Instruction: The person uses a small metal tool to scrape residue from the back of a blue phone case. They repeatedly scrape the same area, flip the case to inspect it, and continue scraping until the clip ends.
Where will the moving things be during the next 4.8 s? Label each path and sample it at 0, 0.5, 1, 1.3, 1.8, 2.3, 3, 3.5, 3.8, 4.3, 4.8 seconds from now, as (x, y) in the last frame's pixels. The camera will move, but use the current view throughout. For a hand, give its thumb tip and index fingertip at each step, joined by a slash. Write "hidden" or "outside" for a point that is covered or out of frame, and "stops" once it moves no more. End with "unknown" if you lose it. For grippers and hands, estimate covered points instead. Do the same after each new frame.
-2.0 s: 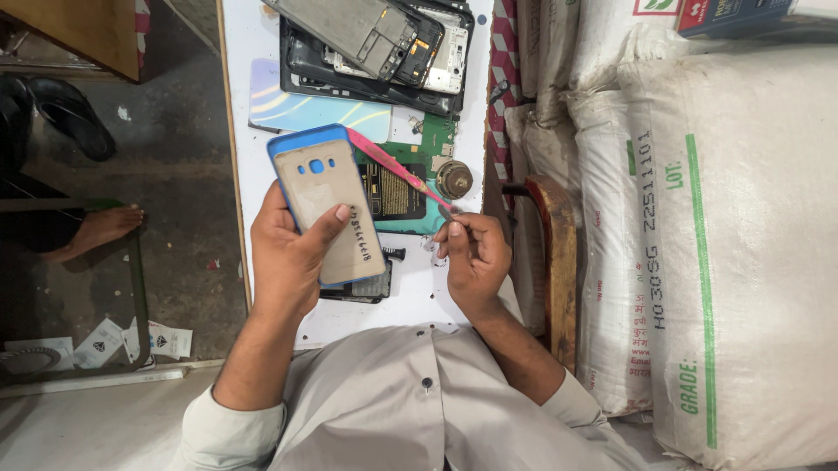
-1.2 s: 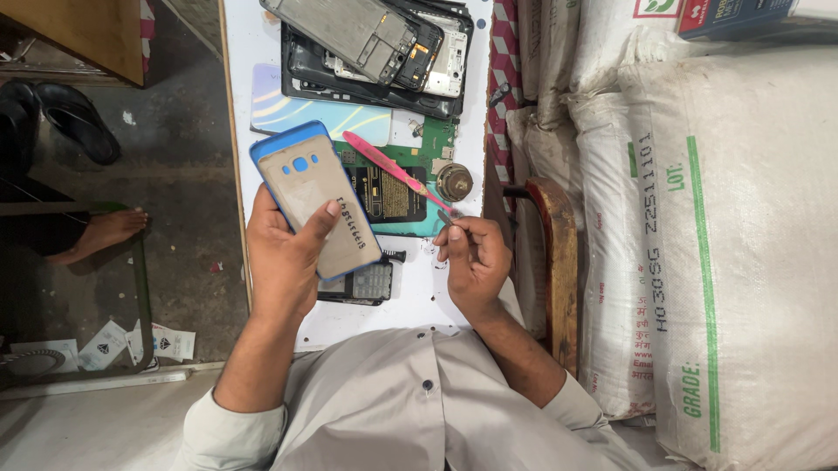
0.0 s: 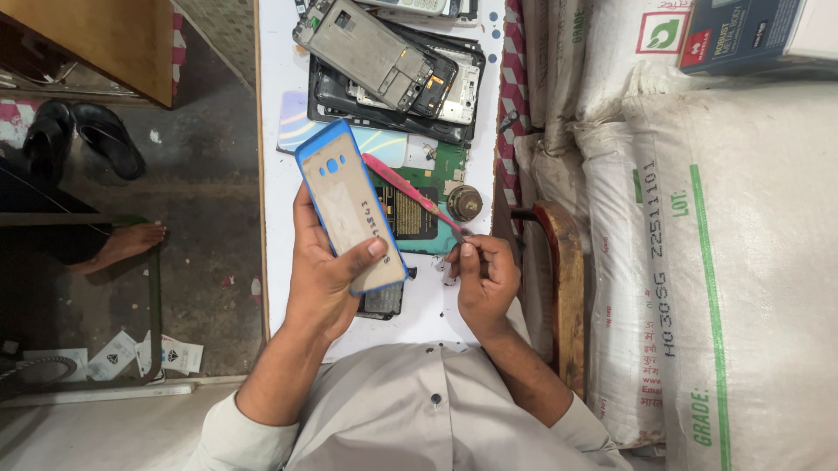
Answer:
blue phone case with beige insert: (350, 207) (354, 202) (364, 211) (372, 217) (347, 207) (368, 215) (375, 218) stops
small metal scraping tool: (460, 238) (461, 239) (436, 256) (432, 256) (421, 259) (428, 254) (440, 246) (453, 238) (453, 239) (450, 238) (446, 237)
left hand: (386, 244)/(328, 172) (386, 239)/(340, 180) (388, 244)/(355, 196) (392, 249)/(371, 206) (364, 231)/(346, 194) (371, 239)/(366, 202) (349, 234)/(374, 202) (368, 247)/(390, 216) (368, 247)/(389, 215) (368, 252)/(383, 197) (356, 255)/(381, 204)
right hand: (466, 248)/(465, 245) (467, 249)/(468, 246) (449, 255)/(442, 248) (444, 254)/(439, 250) (429, 259)/(428, 257) (435, 260)/(436, 254) (448, 253)/(447, 248) (460, 250)/(459, 243) stops

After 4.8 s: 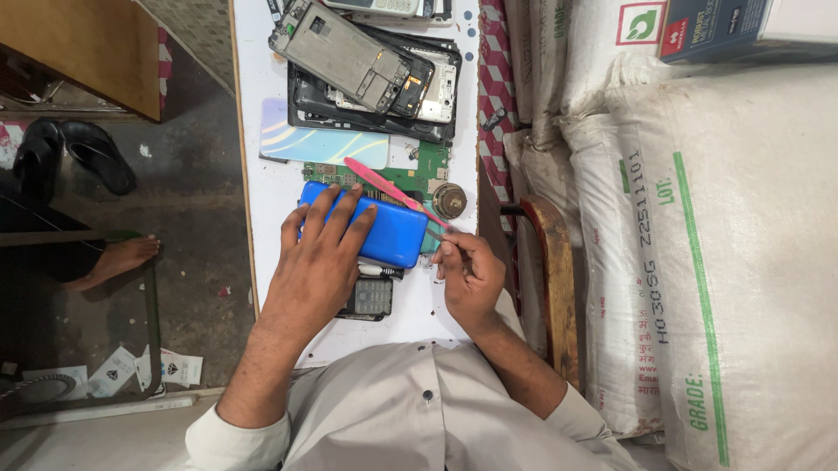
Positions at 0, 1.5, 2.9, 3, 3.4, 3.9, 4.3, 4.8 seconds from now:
small metal scraping tool: (436, 235) (437, 237) (428, 240) (428, 240) (422, 239) (423, 235) (418, 230) (421, 227)
left hand: (347, 258)/(368, 206) (398, 250)/(398, 221) (418, 239)/(412, 230) (415, 234)/(408, 230) (384, 210)/(392, 222) (387, 214)/(382, 193) (393, 209)/(400, 219) (398, 208)/(402, 215)
right hand: (445, 247)/(443, 240) (443, 246)/(442, 239) (431, 247)/(429, 236) (429, 247)/(427, 237) (431, 247)/(428, 239) (430, 244)/(428, 234) (426, 236)/(423, 228) (426, 232)/(423, 223)

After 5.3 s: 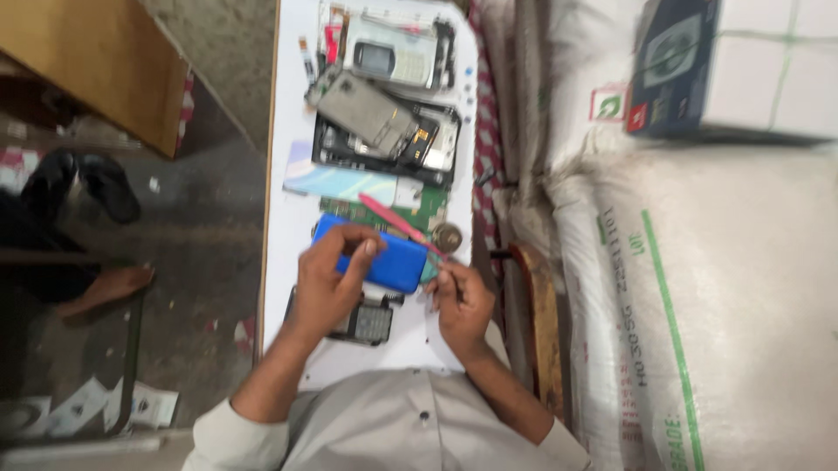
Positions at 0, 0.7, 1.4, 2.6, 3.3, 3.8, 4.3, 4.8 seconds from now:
blue phone case with beige insert: (368, 254) (365, 255) (348, 251) (356, 255) (362, 262) (385, 302) (419, 330) (355, 269)
small metal scraping tool: (436, 263) (439, 263) (433, 266) (405, 285) stops
left hand: (372, 245)/(374, 243) (361, 294)/(375, 238) (313, 245)/(362, 226) (391, 291)/(380, 232) (395, 296)/(384, 240) (408, 314)/(404, 261) (417, 328)/(435, 286) (393, 299)/(385, 247)
right hand: (441, 274)/(438, 266) (445, 276)/(442, 269) (440, 280)/(437, 271) (415, 288)/(414, 283) (414, 289)/(413, 284) (413, 291)/(410, 284) (412, 303)/(415, 286) (418, 287)/(413, 284)

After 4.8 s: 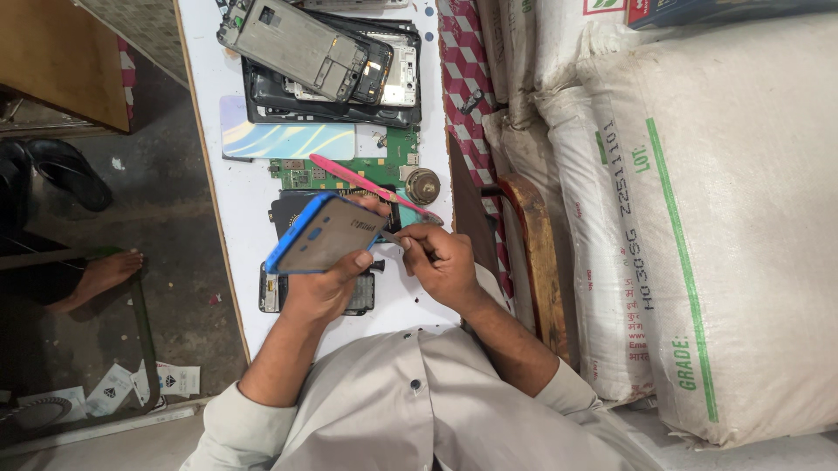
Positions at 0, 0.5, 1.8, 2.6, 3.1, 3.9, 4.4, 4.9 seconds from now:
blue phone case with beige insert: (326, 235) (319, 229) (319, 213) (321, 215) (324, 215) (333, 221) (335, 218) (318, 218)
left hand: (374, 261)/(357, 205) (364, 252)/(348, 199) (358, 239)/(349, 192) (351, 227)/(349, 191) (354, 224)/(350, 191) (352, 225)/(365, 203) (351, 224)/(372, 197) (326, 227)/(355, 197)
right hand: (404, 241)/(399, 238) (405, 242)/(398, 235) (412, 241)/(405, 246) (409, 255)/(407, 251) (407, 248)/(411, 250) (408, 247)/(411, 247) (411, 250)/(414, 247) (401, 246)/(401, 244)

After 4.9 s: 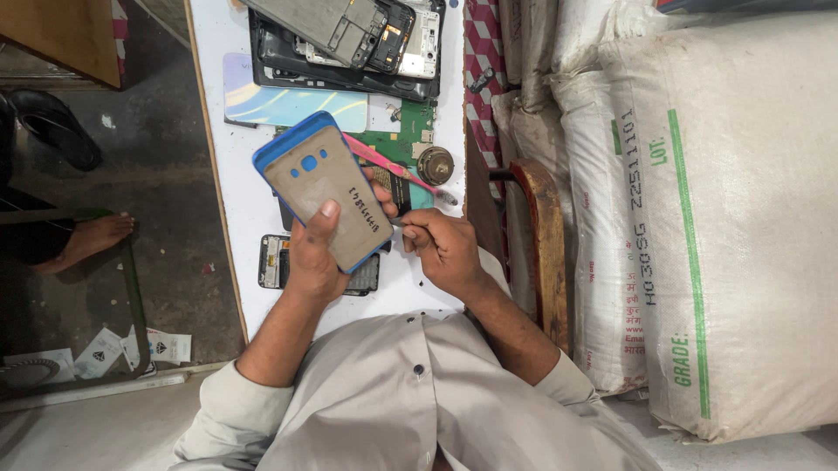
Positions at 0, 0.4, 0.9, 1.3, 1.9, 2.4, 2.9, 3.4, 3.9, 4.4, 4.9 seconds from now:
blue phone case with beige insert: (323, 192) (323, 194) (320, 195) (322, 195) (331, 201) (337, 197) (336, 191) (332, 191) (333, 214) (332, 210) (340, 195)
left hand: (332, 203)/(362, 173) (339, 208)/(363, 176) (339, 213)/(359, 173) (343, 213)/(360, 172) (349, 219)/(366, 178) (349, 209)/(372, 180) (339, 191)/(373, 175) (357, 244)/(363, 169) (402, 260)/(349, 166) (298, 221)/(327, 171) (263, 185)/(299, 161)
right hand: (406, 227)/(406, 224) (412, 228)/(413, 233) (412, 225)/(412, 231) (407, 229)/(407, 231) (404, 228)/(404, 226) (403, 230)/(402, 228) (404, 242)/(408, 242) (408, 234)/(406, 237) (411, 235)/(413, 244) (413, 231)/(416, 239) (420, 227)/(423, 239)

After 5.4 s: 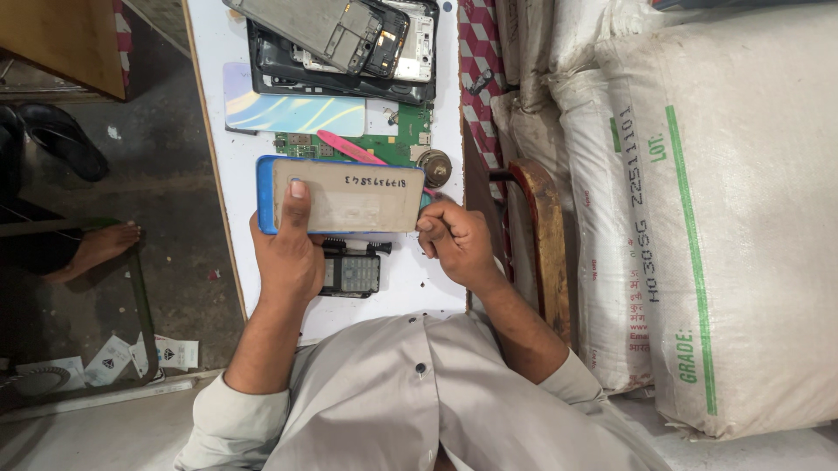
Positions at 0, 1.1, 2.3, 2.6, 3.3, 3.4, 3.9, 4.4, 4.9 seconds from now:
blue phone case with beige insert: (340, 196) (330, 214) (336, 225) (333, 225) (331, 224) (334, 221) (344, 215) (348, 202) (364, 181)
left hand: (295, 179)/(312, 181) (297, 191)/(309, 190) (314, 188)/(325, 186) (312, 189)/(328, 171) (310, 192)/(328, 169) (312, 193)/(328, 161) (368, 219)/(371, 181) (364, 211)/(359, 176) (373, 224)/(376, 196)
right hand: (423, 219)/(421, 230) (419, 228)/(420, 235) (408, 234)/(414, 238) (403, 235)/(412, 238) (406, 235)/(410, 237) (411, 233)/(412, 237) (422, 222)/(422, 225) (427, 219)/(424, 221) (436, 210)/(432, 214)

